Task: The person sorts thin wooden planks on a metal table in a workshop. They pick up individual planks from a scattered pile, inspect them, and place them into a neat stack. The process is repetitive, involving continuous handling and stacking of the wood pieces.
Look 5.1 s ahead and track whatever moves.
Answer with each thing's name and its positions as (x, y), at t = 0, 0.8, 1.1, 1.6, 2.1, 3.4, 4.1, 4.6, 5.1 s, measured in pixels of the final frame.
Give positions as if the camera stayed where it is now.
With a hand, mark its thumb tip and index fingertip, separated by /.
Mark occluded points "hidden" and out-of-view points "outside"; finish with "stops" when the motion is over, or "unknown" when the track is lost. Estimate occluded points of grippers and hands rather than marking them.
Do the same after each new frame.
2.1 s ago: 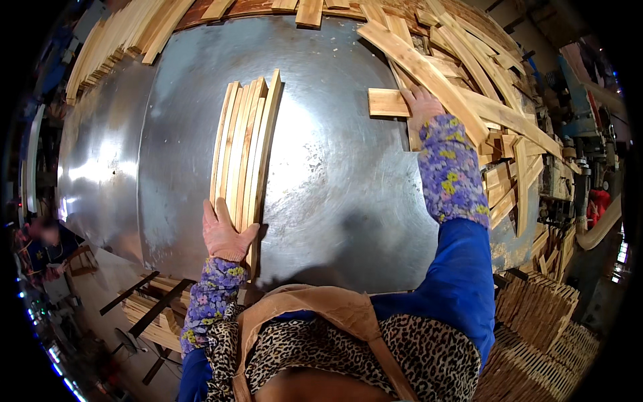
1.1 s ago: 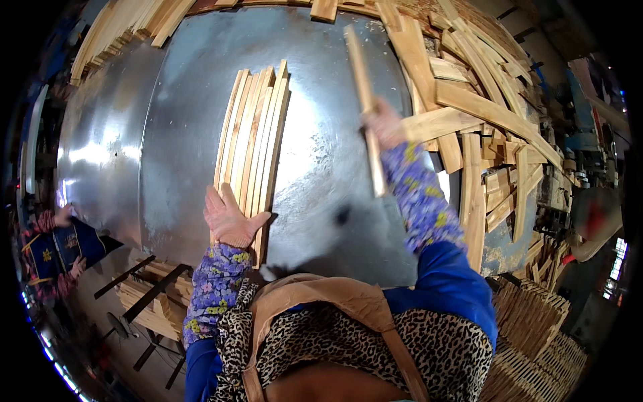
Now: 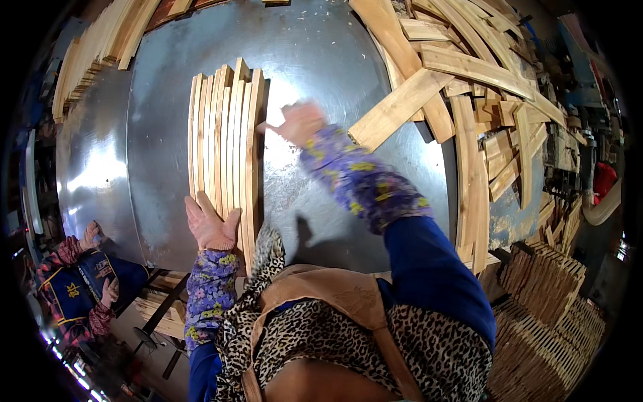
knotted wooden plank: (400, 107) (400, 107) (359, 94) (261, 160) hidden hidden hidden hidden hidden
long wooden plank: (477, 70) (477, 70) (477, 70) (477, 70) (382, 50) (122, 114) (186, 182) (179, 156) (179, 156)
broad knotted plank: (390, 42) (390, 42) (390, 42) (390, 42) (371, 34) (175, 64) (131, 61) (114, 179) (162, 167)
light wooden plank: hidden hidden hidden hidden hidden (309, 41) (309, 41) (309, 41) (323, 30)
tan wooden plank: (432, 111) (432, 111) (432, 111) (432, 111) (397, 92) (347, 38) stops
left hand: (238, 212)/(198, 193) (236, 210)/(200, 193) (235, 209)/(199, 190) (232, 211)/(197, 194) (323, 90)/(318, 53) (162, 183)/(161, 173) (200, 221)/(207, 209) (190, 181)/(183, 159) (182, 200)/(190, 189)
right hand: (271, 125)/(293, 116) (315, 145)/(321, 139) (359, 89)/(361, 93) (387, 117)/(410, 98) (390, 115)/(397, 103) (259, 72)/(255, 77) (190, 43)/(186, 47) (209, 197)/(211, 180) (292, 74)/(321, 54)

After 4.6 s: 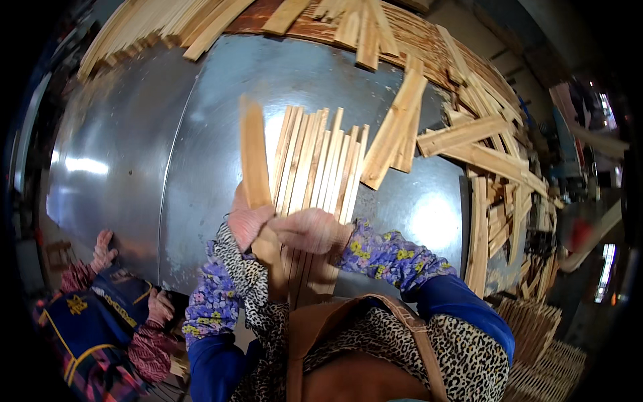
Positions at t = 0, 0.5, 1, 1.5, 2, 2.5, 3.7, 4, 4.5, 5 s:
wide bundle of wooden planks: (313, 191) (313, 191) (313, 191) (317, 202) (307, 210) (311, 275) (254, 239) (264, 242) (268, 230) (252, 238)
broad knotted plank: (256, 181) (266, 186) (269, 182) (283, 181) (233, 220) (221, 300) (189, 247) (184, 253) (164, 281) (164, 281)
light wooden plank: (392, 126) (402, 109) (344, 195) (337, 208) hidden hidden hidden hidden hidden hidden
tan wooden plank: (409, 126) (409, 126) (409, 112) (357, 193) (383, 173) (390, 254) (267, 280) (267, 280) (267, 280) hidden
reddish wooden plank: hidden hidden hidden hidden hidden hidden hidden (229, 227) (229, 227) (207, 216)
left hand: (268, 208)/(256, 183) (243, 225)/(245, 215) (255, 207)/(254, 200) (266, 190)/(259, 171) (252, 166)/(232, 130) (206, 256)/(218, 232) (260, 283)/(227, 275) (216, 283)/(207, 278) (259, 266)/(232, 258) (237, 259)/(223, 237)
right hand: (289, 229)/(286, 212) (370, 138)/(394, 128) (377, 160)/(401, 148) (339, 219)/(350, 204) (370, 160)/(384, 130) (353, 230)/(338, 210) (220, 133)/(229, 121) (238, 122)/(243, 102) (241, 136)/(248, 120) (205, 217)/(199, 194)

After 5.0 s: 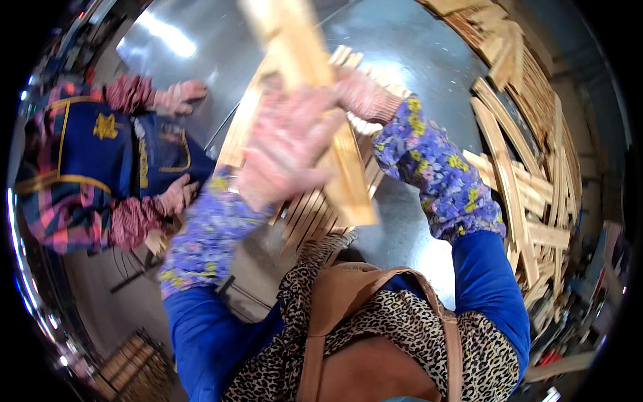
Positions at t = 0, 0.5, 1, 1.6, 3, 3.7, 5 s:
broad knotted plank: (244, 116) (265, 93) (502, 208) (502, 208) hidden hidden hidden
reddish wooden plank: (311, 100) (504, 165) (464, 167) (429, 170) (408, 175) (403, 181) hidden
knotted wooden plank: hidden (506, 179) (506, 179) (495, 188) (433, 208) (430, 207) hidden
light wooden plank: hidden hidden (543, 170) (543, 170) (508, 189) (439, 210) hidden
thin wooden plank: hidden hidden hidden (510, 226) (510, 226) (498, 186) hidden
small bundle of wooden planks: hidden hidden (487, 206) (477, 206) (466, 231) (465, 227) (470, 205)
left hand: (319, 155)/(327, 122) (233, 149)/(212, 120) (444, 192)/(439, 183) (415, 202)/(406, 190) (396, 187)/(413, 212) (396, 191)/(414, 212) (391, 227)/(380, 182)
right hand: (310, 99)/(310, 81) (486, 181)/(504, 163) (461, 205)/(447, 194) (475, 192)/(473, 195) (476, 229)/(493, 219) (488, 231)/(496, 221) (431, 220)/(445, 204)

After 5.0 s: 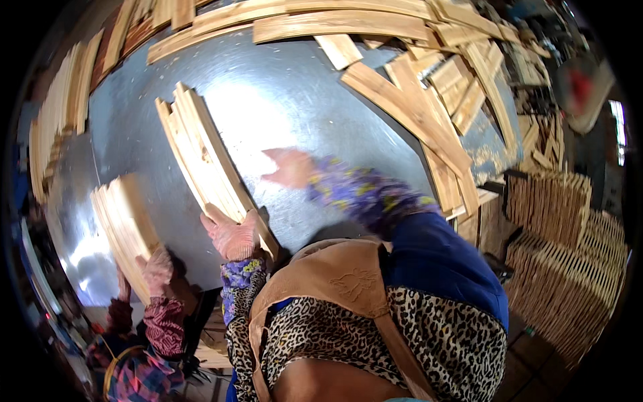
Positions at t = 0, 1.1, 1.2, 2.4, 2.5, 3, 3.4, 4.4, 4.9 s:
small bundle of wooden planks: (206, 166) (189, 158) (184, 161) (98, 225) stops
streaked wooden plank: (407, 111) (320, 20) (303, 20) (194, 85) (198, 92) (158, 28) (276, 171) (242, 194) (187, 200)
yellowish knotted plank: hidden hidden hidden hidden hidden hidden (373, 58) (359, 99) (285, 111)
left hand: (252, 214)/(206, 205) (167, 208)/(199, 196) (172, 204)/(203, 191) (246, 128)/(241, 121) (245, 135)/(242, 129) (173, 67)/(178, 62) (288, 142)/(272, 106) (253, 243)/(238, 236) (220, 234)/(202, 237)
right hand: (272, 168)/(271, 139) (315, 33)/(312, 11) (303, 31)/(304, 14) (222, 69)/(228, 56) (241, 23)/(246, 7) (283, 95)/(282, 67) (313, 163)/(304, 139) (396, 114)/(353, 117) (317, 102)/(276, 133)

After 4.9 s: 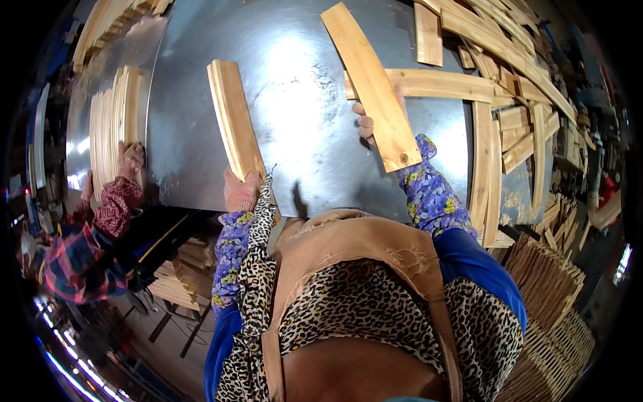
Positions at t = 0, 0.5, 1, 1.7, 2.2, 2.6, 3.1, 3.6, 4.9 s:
streaked wooden plank: (237, 126) (230, 156) (230, 156) (230, 156) (273, 123) (263, 99) (256, 106) (252, 88) (291, 91)
yellowish knotted plank: (372, 85) (299, 129) (179, 149) stops
pale streaked plank: (427, 83) (427, 83) (368, 73) (337, 128) (268, 123) (259, 94) (252, 95) hidden hidden
long pale knotted plank: hidden hidden hidden (454, 57) (454, 57) (351, 39) (219, 108) stops
tan wooden plank: hidden hidden hidden hidden hidden hidden (390, 3) (342, 22) (303, 91)
left hand: (256, 171)/(234, 168) (237, 144)/(230, 101) (236, 182)/(205, 173) (190, 97)/(164, 86) (286, 178)/(259, 160) (279, 166)/(263, 151) (272, 161)/(252, 155) (262, 137)/(252, 130) (312, 148)/(274, 126)
right hand: (405, 91)/(356, 100) (337, 129)/(316, 133) (396, 87)/(398, 68) (357, 149)/(359, 147) (294, 140)/(293, 126) (348, 49)/(360, 49) (376, 20)/(385, 0) (364, 38)/(368, 44) (451, 85)/(454, 56)

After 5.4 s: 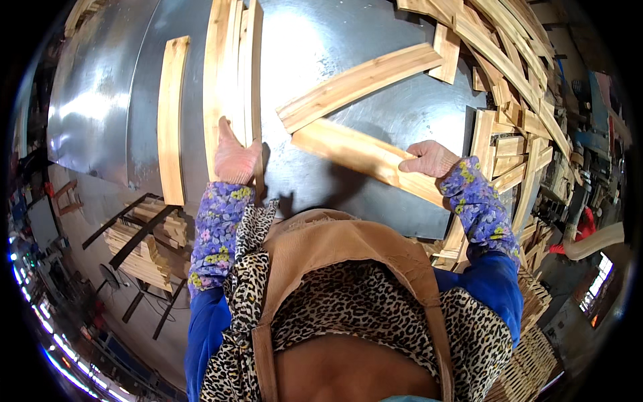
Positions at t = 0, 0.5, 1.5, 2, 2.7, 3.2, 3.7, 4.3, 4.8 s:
streaked wooden plank: (241, 80) (246, 86) (263, 66) (256, 63) (255, 82) (266, 81) (267, 89) (266, 77) (264, 53)
tan wooden plank: (253, 80) (266, 81) (283, 75) (275, 75) hidden hidden hidden hidden hidden
broad wooden plank: (372, 158) (381, 82) outside outside hidden hidden hidden hidden hidden
long tan plank: (360, 83) (360, 83) (360, 83) (360, 83) (361, 142) (278, 95) hidden hidden hidden
light wooden plank: hidden hidden outside outside (277, 84) hidden hidden hidden hidden
light wooden plank: hidden hidden hidden hidden (422, 152) (356, 72) (290, 112) (293, 84) (291, 57)
knotted wooden plank: hidden hidden hidden hidden hidden (419, 122) (405, 133) (303, 89) (298, 59)
left hand: (256, 142)/(219, 119) (267, 142)/(235, 118) (277, 152)/(242, 128) (269, 151)/(248, 133) (276, 147)/(237, 119) (274, 146)/(237, 115) (276, 151)/(242, 114) (275, 123)/(253, 103) (296, 140)/(259, 107)
right hand: (404, 169)/(409, 158) (397, 71)/(385, 64) outside (344, 6)/outside (295, 173)/(297, 150) (345, 84)/(358, 95) (394, 165)/(415, 147) (291, 101)/(298, 105) (391, 10)/outside

